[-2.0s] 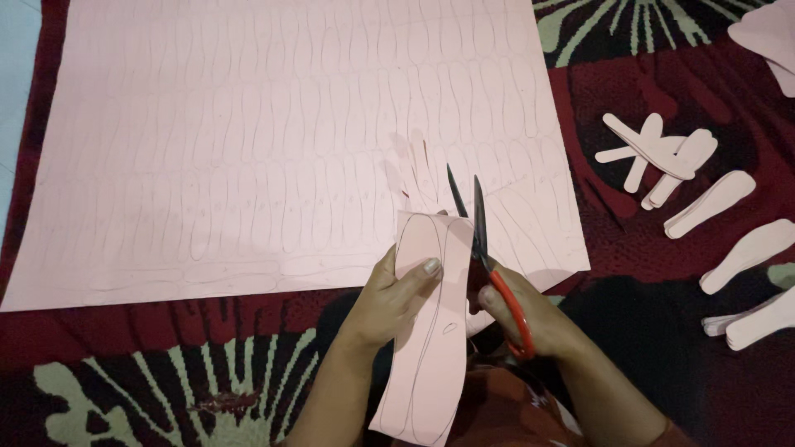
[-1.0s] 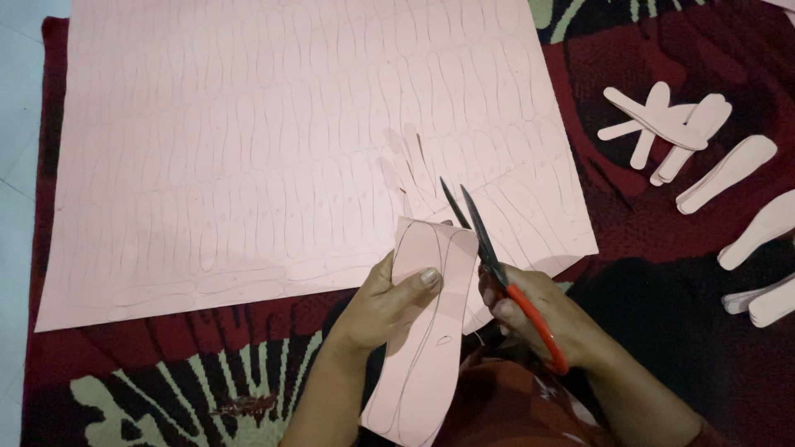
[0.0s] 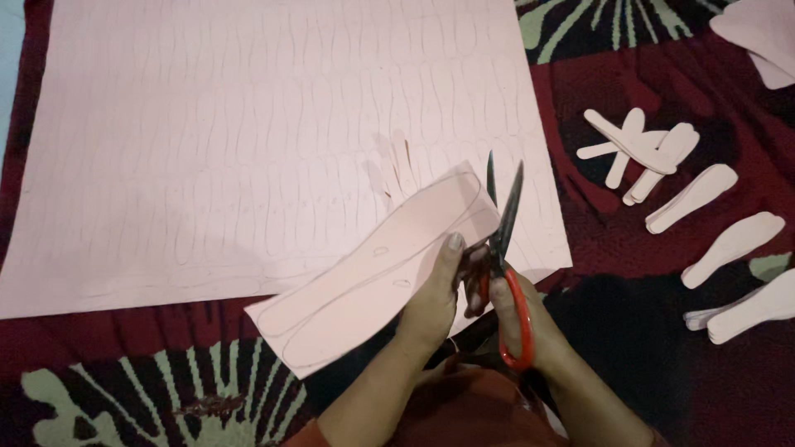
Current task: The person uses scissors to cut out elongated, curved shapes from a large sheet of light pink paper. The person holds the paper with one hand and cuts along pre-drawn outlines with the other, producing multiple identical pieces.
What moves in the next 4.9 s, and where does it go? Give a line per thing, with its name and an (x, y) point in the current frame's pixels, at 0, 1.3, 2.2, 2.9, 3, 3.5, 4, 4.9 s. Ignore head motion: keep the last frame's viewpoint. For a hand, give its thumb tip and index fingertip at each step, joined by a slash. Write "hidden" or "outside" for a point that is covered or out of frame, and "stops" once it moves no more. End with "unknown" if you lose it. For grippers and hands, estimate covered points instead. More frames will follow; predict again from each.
orange-handled scissors: (499, 263) (510, 282) (516, 277) (512, 294) (512, 296) (508, 284) stops
pink paper piece with curved outline: (379, 271) (374, 238) (384, 226) (382, 200) (384, 193) (409, 149) (433, 141) (432, 141)
left hand: (450, 240)/(496, 261) (444, 233)/(465, 238) (479, 242)/(485, 242) (469, 250)/(469, 252) (467, 251)/(461, 250) (464, 231)/(464, 228) (476, 231)/(475, 231) (469, 233)/(439, 183)
right hand: (496, 280)/(468, 279) (517, 301)/(494, 314) (515, 296)/(487, 297) (512, 316)/(508, 322) (511, 319)/(512, 326) (497, 299)/(487, 303) (507, 301)/(494, 309) (497, 301)/(502, 316)

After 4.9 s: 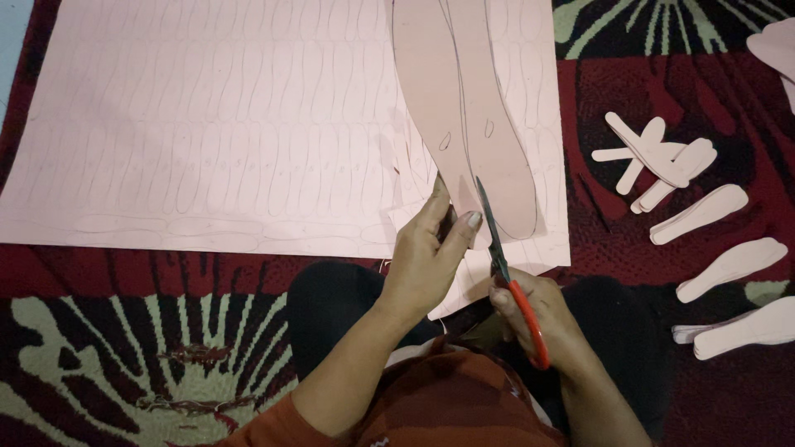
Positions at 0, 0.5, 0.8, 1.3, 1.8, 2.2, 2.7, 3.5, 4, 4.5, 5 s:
orange-handled scissors: (506, 273) (500, 275) (508, 275) (509, 279) (503, 274) (503, 273) (500, 276) (501, 277) (502, 275) (497, 281) (491, 284)
pink paper piece with curved outline: (451, 118) (441, 123) (470, 133) (468, 139) (461, 141) (461, 147) (460, 156) (454, 158) (456, 160) (444, 168) (433, 162)
left hand: (475, 216)/(451, 163) (456, 195)/(429, 144) (476, 216)/(462, 167) (478, 220)/(455, 164) (474, 210)/(452, 160) (467, 199)/(441, 155) (464, 210)/(446, 161) (464, 207)/(444, 161) (465, 207)/(444, 158) (444, 190)/(437, 156) (432, 187)/(425, 156)
right hand: (492, 289)/(494, 305) (485, 291)/(490, 307) (489, 292)/(492, 300) (491, 292)/(493, 309) (484, 287)/(485, 305) (484, 290)/(474, 288) (484, 299)/(471, 292) (485, 298)/(476, 300) (488, 297)/(485, 299) (486, 305)/(473, 312) (488, 310)/(470, 318)

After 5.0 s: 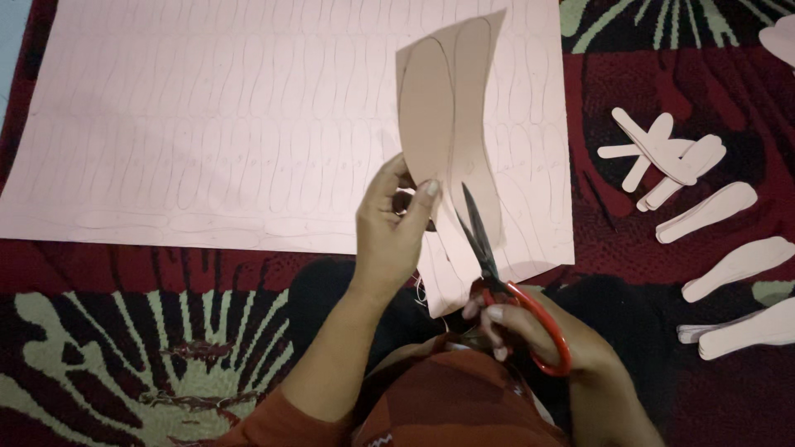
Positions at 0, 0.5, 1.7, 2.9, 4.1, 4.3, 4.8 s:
orange-handled scissors: (494, 282) (504, 269) (504, 259) (506, 248) (523, 267) stops
pink paper piece with curved outline: (436, 159) (470, 190) (470, 187) (486, 228) (504, 260) (500, 262) (502, 284)
left hand: (435, 184)/(428, 153) (471, 211)/(465, 181) (474, 206)/(469, 178) (488, 209)/(489, 195) (499, 211)/(498, 200) (498, 214)/(496, 204) (506, 210)/(505, 212)
right hand: (491, 308)/(473, 316) (484, 287)/(465, 271) (483, 284)/(476, 272) (492, 288)/(482, 280) (511, 272)/(491, 276) (511, 278)/(493, 288) (492, 289)/(492, 268)

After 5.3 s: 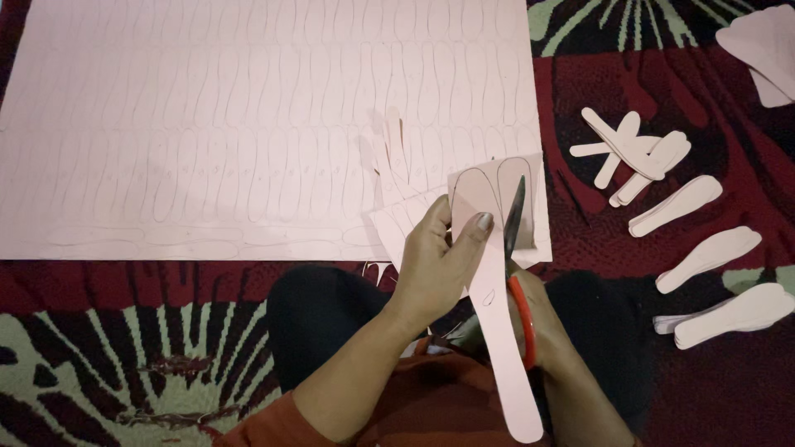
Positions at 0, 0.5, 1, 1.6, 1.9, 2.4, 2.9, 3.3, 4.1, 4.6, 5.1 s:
pink paper piece with curved outline: (488, 293) (480, 294) (473, 288) (473, 304) (472, 306) (466, 313) (455, 316) (452, 323) (441, 322) (423, 325) (407, 326)
left hand: (488, 216)/(492, 212) (483, 218)/(485, 218) (473, 209)/(478, 214) (479, 215)/(479, 212) (477, 215)/(478, 214) (483, 223)/(479, 225) (478, 231)/(477, 231) (478, 236)/(480, 233) (476, 236)/(479, 227) (473, 245)/(479, 234) (467, 255)/(478, 237)
right hand: (485, 274)/(476, 281) (483, 285)/(479, 298) (486, 287)/(481, 297) (482, 277)/(470, 267) (486, 281)/(476, 288) (493, 277)/(483, 279) (487, 280)/(479, 284) (492, 283)/(480, 282) (490, 283)/(484, 295) (491, 288)/(481, 283) (491, 294)/(484, 301)

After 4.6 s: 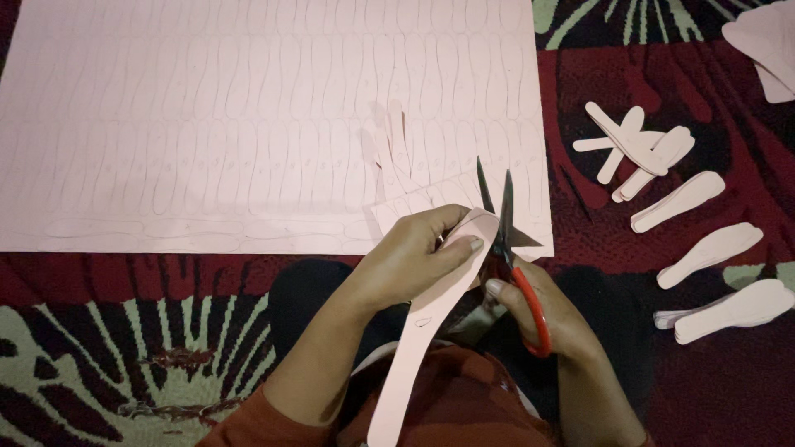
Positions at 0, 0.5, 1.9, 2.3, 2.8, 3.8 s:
orange-handled scissors: (508, 261) (506, 267) (515, 254) (510, 259) (505, 263) (488, 268)
pink paper piece with curved outline: (425, 319) (409, 320) (391, 245) (375, 223) (373, 188) (366, 190)
left hand: (476, 240)/(481, 228) (470, 250)/(481, 232) (488, 229)/(498, 235) (475, 226)/(483, 227) (465, 221)/(469, 217) (458, 207)/(457, 198)
right hand: (493, 282)/(482, 277) (493, 289)/(485, 296) (494, 276)/(477, 275) (494, 280)/(484, 289) (489, 282)/(485, 291) (486, 284)/(459, 294)

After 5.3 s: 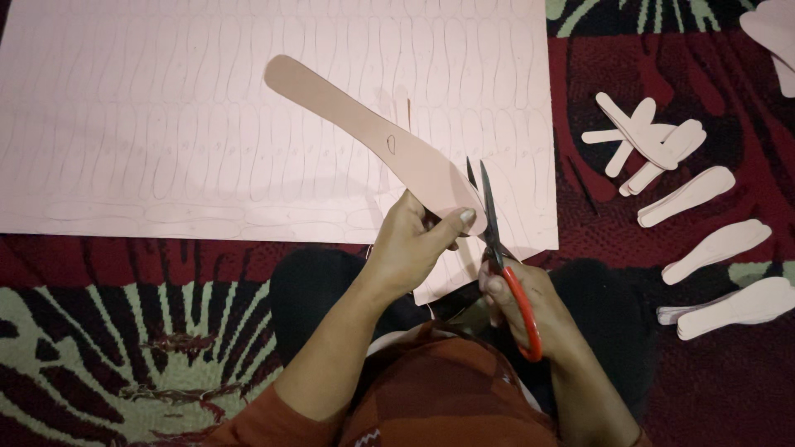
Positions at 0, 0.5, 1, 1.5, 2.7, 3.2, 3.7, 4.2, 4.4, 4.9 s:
orange-handled scissors: (499, 258) (497, 258) (504, 258) (500, 257) (500, 244) (514, 231) (559, 222) (502, 238) (500, 245) (523, 244)
pink paper piece with curved outline: (389, 143) (391, 137) (427, 137) (424, 136) (433, 128) (426, 167) (411, 142) stops
pink paper strip with drawn outline: hidden hidden hidden hidden hidden (464, 281) (459, 254) (453, 213) (459, 221) (476, 201)
left hand: (471, 212)/(463, 204) (466, 209)/(461, 206) (482, 218)/(480, 212) (479, 218)/(476, 211) (472, 202)/(468, 198) (443, 222)/(444, 178) (439, 206)/(438, 187) (444, 193)/(447, 169) (452, 207)/(455, 183) (483, 233)/(478, 202)
right hand: (489, 276)/(484, 292) (486, 275)/(491, 298) (490, 268)/(479, 279) (487, 269)/(488, 291) (489, 259)/(491, 283) (502, 237)/(496, 261) (544, 230)/(523, 247) (491, 251)/(479, 260) (486, 259)/(474, 258) (494, 268)/(495, 268)

